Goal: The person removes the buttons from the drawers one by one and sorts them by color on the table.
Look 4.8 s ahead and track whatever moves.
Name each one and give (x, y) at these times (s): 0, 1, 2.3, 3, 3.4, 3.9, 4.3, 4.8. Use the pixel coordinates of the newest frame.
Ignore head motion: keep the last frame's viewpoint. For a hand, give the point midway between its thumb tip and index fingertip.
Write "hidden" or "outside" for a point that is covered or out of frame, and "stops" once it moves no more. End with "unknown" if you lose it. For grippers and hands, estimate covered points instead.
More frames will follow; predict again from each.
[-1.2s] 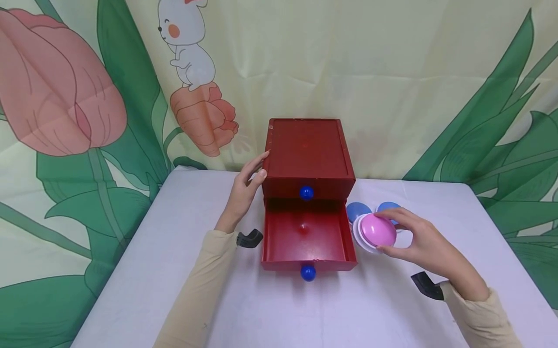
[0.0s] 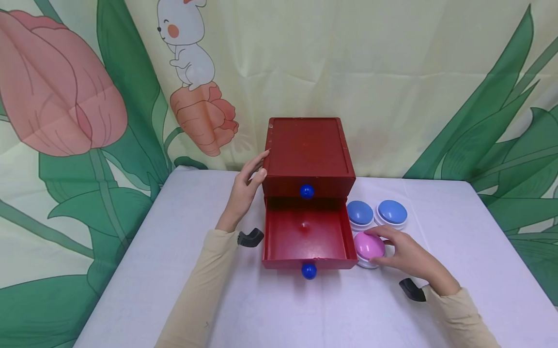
right hand: (371, 249) (373, 240) (357, 260) (336, 282) (326, 281) (315, 280) stops

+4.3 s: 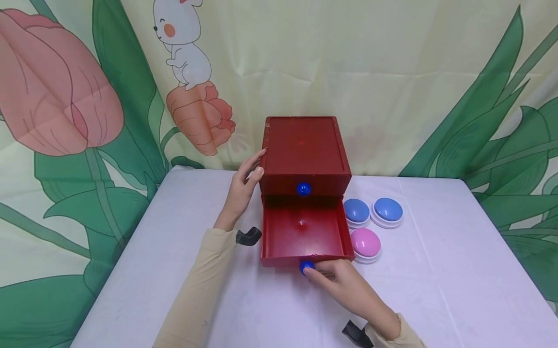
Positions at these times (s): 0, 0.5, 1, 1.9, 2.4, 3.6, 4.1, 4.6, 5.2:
red drawer with blue knob: (306, 234) (306, 232) (305, 226) (305, 223) (303, 216) (300, 204) stops
right hand: (310, 281) (310, 279) (306, 265) (305, 254) (302, 238) (300, 212) (301, 218) (304, 224) (301, 226)

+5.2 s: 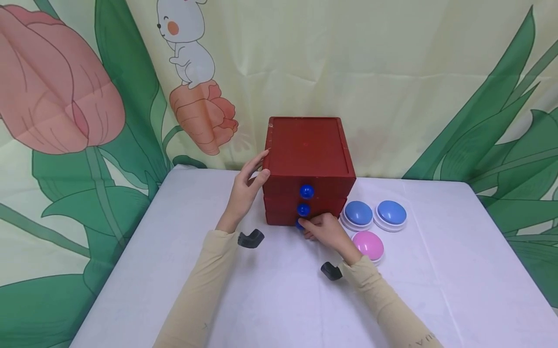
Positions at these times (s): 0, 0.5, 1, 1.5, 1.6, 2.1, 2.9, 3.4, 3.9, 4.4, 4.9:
red drawer with blue knob: (296, 220) (297, 221) (300, 224) (301, 228) (301, 229) (302, 234) (302, 240) (304, 245) (303, 248) stops
right hand: (304, 229) (304, 230) (303, 237) (303, 242) (303, 243) (304, 252) (305, 262) (305, 269) (304, 275) (303, 280) (305, 280)

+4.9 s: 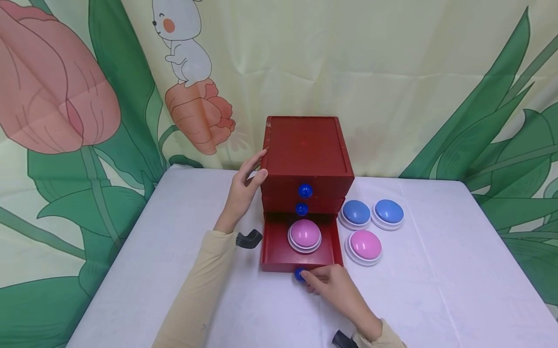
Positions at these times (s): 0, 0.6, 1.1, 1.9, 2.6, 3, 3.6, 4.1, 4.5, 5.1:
right hand: (303, 280) (312, 270) (315, 249) (310, 233) (306, 236) (308, 236) (308, 238) (306, 238) (307, 240) (315, 238)

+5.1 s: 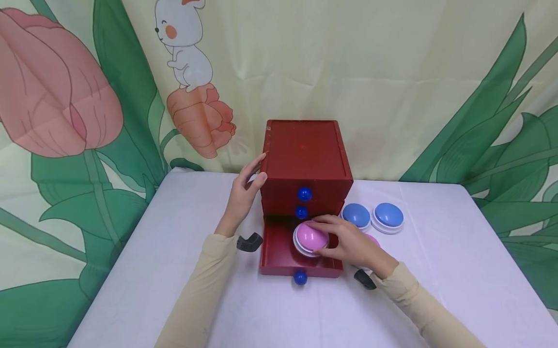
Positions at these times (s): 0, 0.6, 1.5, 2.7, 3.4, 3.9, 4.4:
pink push button with white base: (310, 239) (331, 236) (369, 233) (402, 240) (403, 247) stops
right hand: (315, 241) (336, 239) (374, 237) (406, 241) (406, 248) stops

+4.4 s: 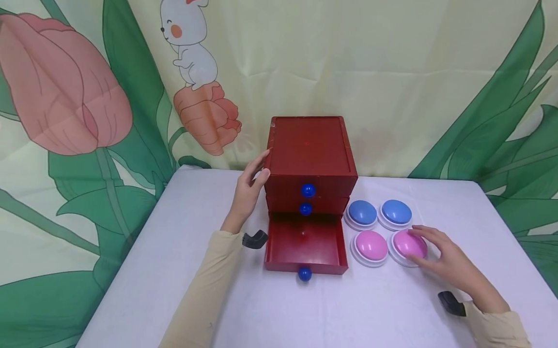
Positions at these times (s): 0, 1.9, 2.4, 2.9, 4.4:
right hand: (412, 245) (347, 259) (334, 269) (320, 281) (311, 286)

